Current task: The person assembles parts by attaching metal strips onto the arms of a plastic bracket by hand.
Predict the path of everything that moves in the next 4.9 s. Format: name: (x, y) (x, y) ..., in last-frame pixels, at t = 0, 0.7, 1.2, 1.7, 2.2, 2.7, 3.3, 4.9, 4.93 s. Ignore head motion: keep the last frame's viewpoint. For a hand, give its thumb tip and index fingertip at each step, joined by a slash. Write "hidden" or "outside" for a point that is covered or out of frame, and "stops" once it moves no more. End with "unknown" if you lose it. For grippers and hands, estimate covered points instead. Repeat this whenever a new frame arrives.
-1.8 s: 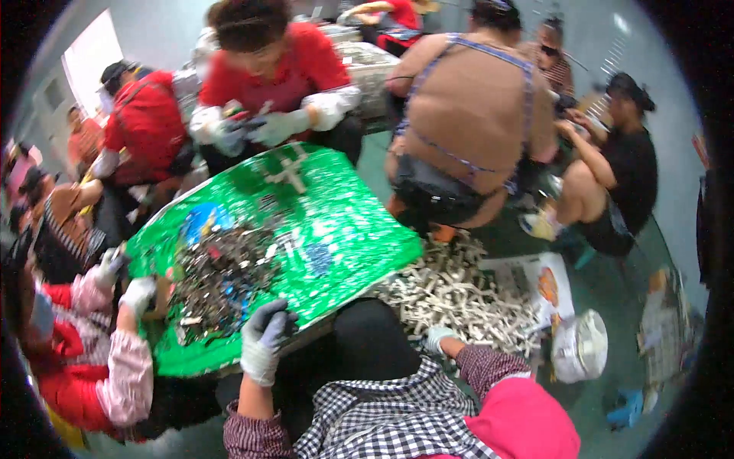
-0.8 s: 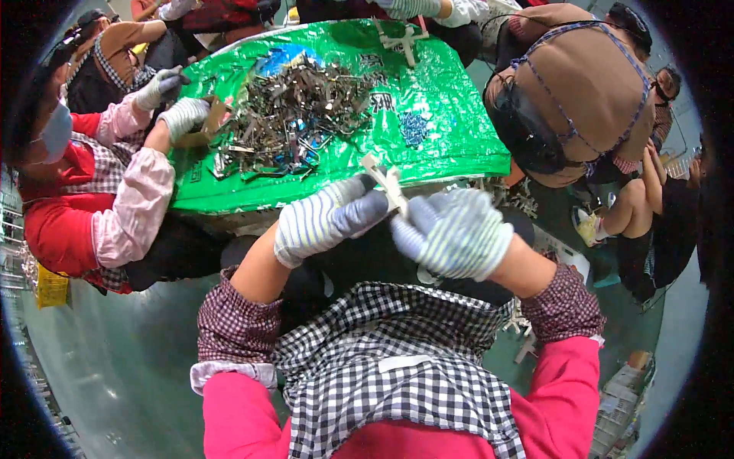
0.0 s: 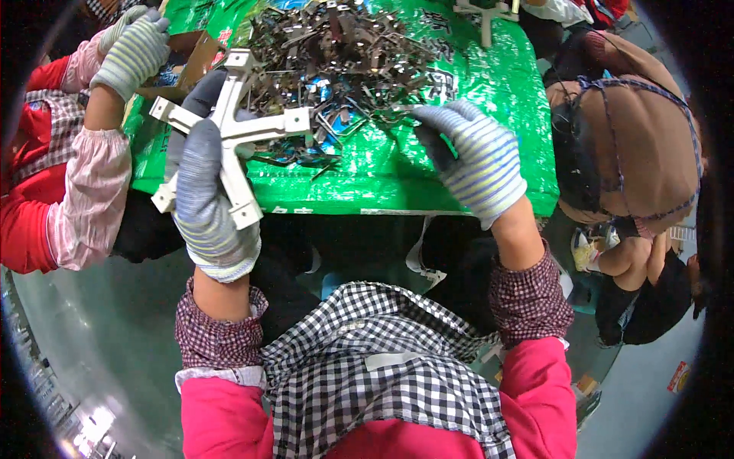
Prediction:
white five-armed plastic bracket: (224, 134) (236, 158) (273, 169) (329, 194) (365, 223) (363, 207) (340, 234) (230, 204) (229, 200)
bent metal strip: (392, 112) (348, 130) (366, 126) (384, 123) (402, 121) (390, 178) hidden hidden hidden
left hand: (197, 126)/(210, 83) (202, 130)/(245, 95) (287, 159)/(306, 89) (360, 223)/(380, 135) (378, 238)/(406, 185) (377, 213)/(395, 133) (354, 234)/(352, 154) (200, 192)/(216, 161) (201, 191)/(217, 160)
right hand: (433, 133)/(424, 112) (373, 129)/(365, 115) (381, 125)/(372, 97) (374, 156)/(367, 140) (419, 104)/(416, 118) (393, 157)/(389, 158) (423, 173)/(421, 155) (402, 158)/(396, 129) (402, 158)/(397, 130)

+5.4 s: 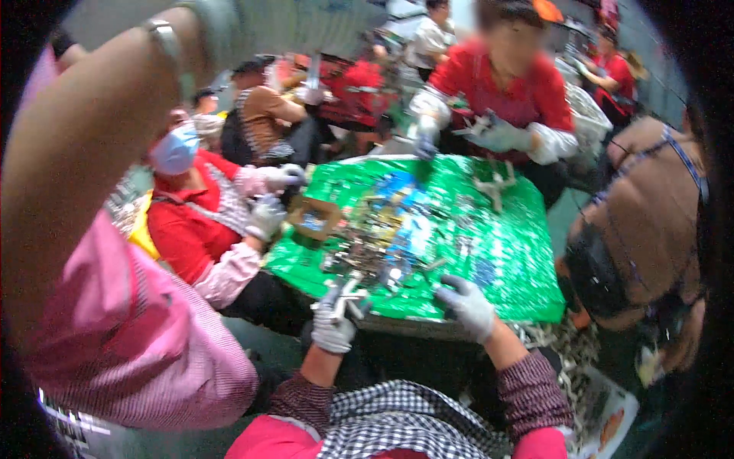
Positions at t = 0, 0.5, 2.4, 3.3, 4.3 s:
left hand: (334, 283)/(349, 277) (332, 282)/(344, 279) (351, 293)/(362, 280) (333, 288)/(337, 278) (331, 280)/(349, 275)
right hand: (441, 289)/(444, 279) (437, 290)/(439, 278) (459, 292)/(457, 275) (451, 291)/(441, 290) (451, 288)/(442, 285)

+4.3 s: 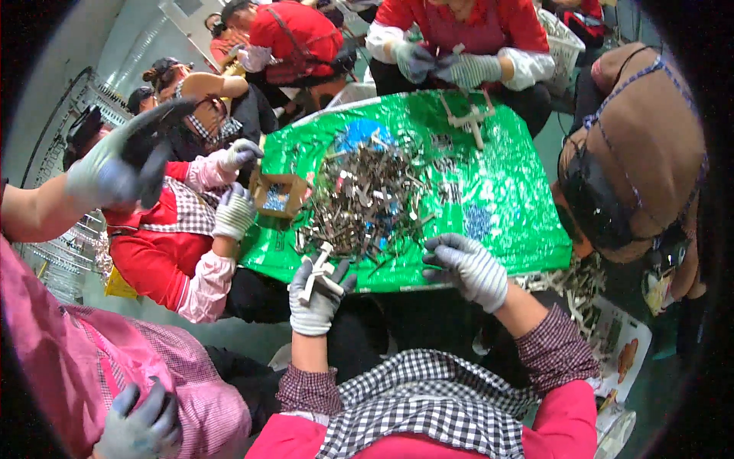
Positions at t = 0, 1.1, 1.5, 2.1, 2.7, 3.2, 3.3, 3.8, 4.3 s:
white five-armed plastic bracket: (318, 272) hidden hidden (373, 288) (400, 291) (397, 305) (393, 302) (377, 294) (375, 295)
bent metal strip: hidden hidden hidden hidden (421, 258) (427, 250) (428, 245) (402, 251) (402, 251)
left hand: (304, 262)/(323, 250) (326, 260)/(322, 234) (321, 255)/(324, 229) (380, 285)/(373, 231) (410, 299)/(413, 253) (403, 310)/(417, 270) (397, 308)/(411, 270) (382, 300)/(389, 256) (383, 294)/(388, 249)
right hand: (439, 248)/(429, 245) (380, 220)/(375, 216) (400, 229)/(396, 223) (409, 242)/(402, 240) (416, 268)/(418, 270) (426, 262)/(431, 267) (428, 252)/(432, 256) (440, 223)/(438, 218) (442, 221)/(442, 216)

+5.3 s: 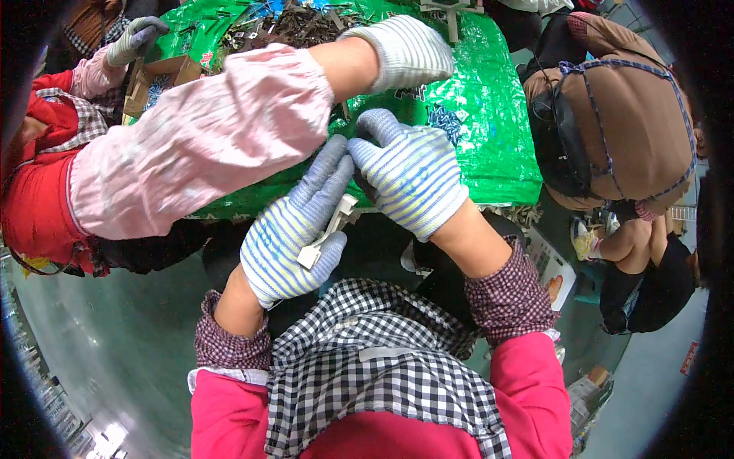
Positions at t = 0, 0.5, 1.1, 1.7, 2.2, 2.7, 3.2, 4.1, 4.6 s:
white five-armed plastic bracket: (329, 231) (337, 244) (351, 241) (349, 221) (350, 222) (346, 225) (347, 232) (338, 242) (340, 245)
bent metal strip: (371, 159) (382, 155) (430, 146) (408, 174) (396, 179) (393, 174) (392, 179) hidden hidden
left hand: (336, 236)/(354, 158) (342, 250)/(372, 171) (367, 238)/(381, 157) (360, 207)/(355, 150) (367, 211)/(362, 155) (365, 205)/(367, 159) (363, 210)/(370, 167) (337, 212)/(346, 186) (357, 210)/(350, 183)
right hand: (366, 163)/(364, 145) (372, 164)/(365, 130) (409, 140)/(405, 127) (399, 179)/(387, 162) (386, 186)/(374, 167) (386, 182)/(375, 161) (382, 185)/(372, 170) (349, 198)/(348, 184) (361, 213)/(363, 183)

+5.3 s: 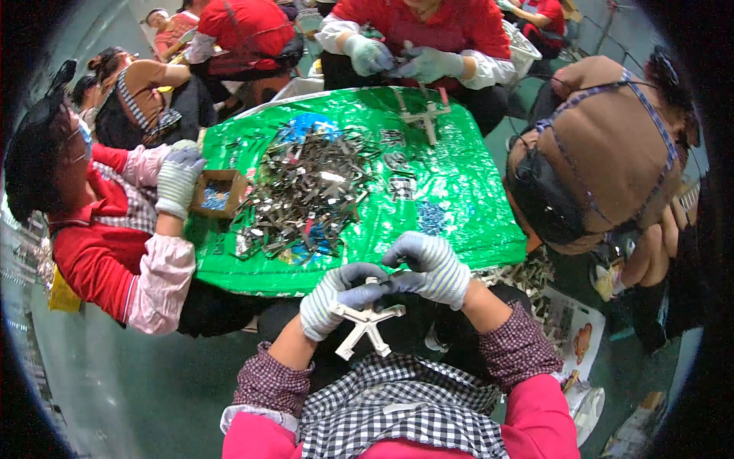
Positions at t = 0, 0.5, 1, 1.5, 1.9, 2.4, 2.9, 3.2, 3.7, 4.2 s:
white five-armed plastic bracket: (366, 320) (362, 314) (358, 317) (358, 312) (368, 316) (367, 314) (343, 327) (363, 312) (368, 317) (363, 323)
bent metal strip: (396, 270) (394, 257) (392, 260) (387, 265) (392, 273) (389, 278) (394, 277) (396, 277) (401, 277) (397, 290)
left hand: (381, 291)/(383, 280) (375, 284)/(379, 273) (367, 285)/(373, 271) (363, 274)/(370, 265) (374, 288)/(379, 269) (374, 290)/(379, 270) (350, 294)/(349, 278) (369, 295)/(363, 263) (379, 293)/(382, 275) (384, 300)/(390, 283)
right hand: (387, 285)/(386, 262) (384, 275)/(381, 249) (380, 282)/(376, 249) (381, 275)/(374, 251) (390, 281)/(379, 263) (387, 283)/(381, 265) (370, 296)/(356, 279) (380, 282)/(372, 268) (387, 289)/(386, 269) (390, 289)/(390, 267)

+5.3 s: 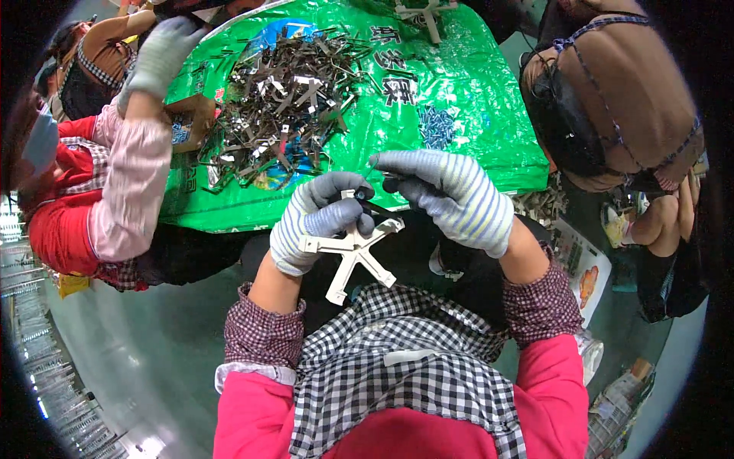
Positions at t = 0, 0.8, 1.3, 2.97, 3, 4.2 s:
white five-armed plastic bracket: (356, 246) (357, 238) (362, 245) (365, 270) (365, 269) (369, 273)
bent metal strip: (388, 178) (374, 168) (382, 181) (395, 214) (393, 213) (394, 221)
left hand: (353, 206)/(363, 189) (354, 200)/(361, 182) (371, 214)/(374, 195) (376, 232)/(392, 210) (377, 235)/(394, 214) (384, 239)/(403, 227)
right hand: (404, 192)/(380, 156) (397, 193)/(384, 172) (406, 204)/(388, 187) (408, 230)/(403, 219) (409, 233)/(404, 222) (409, 237)/(412, 230)

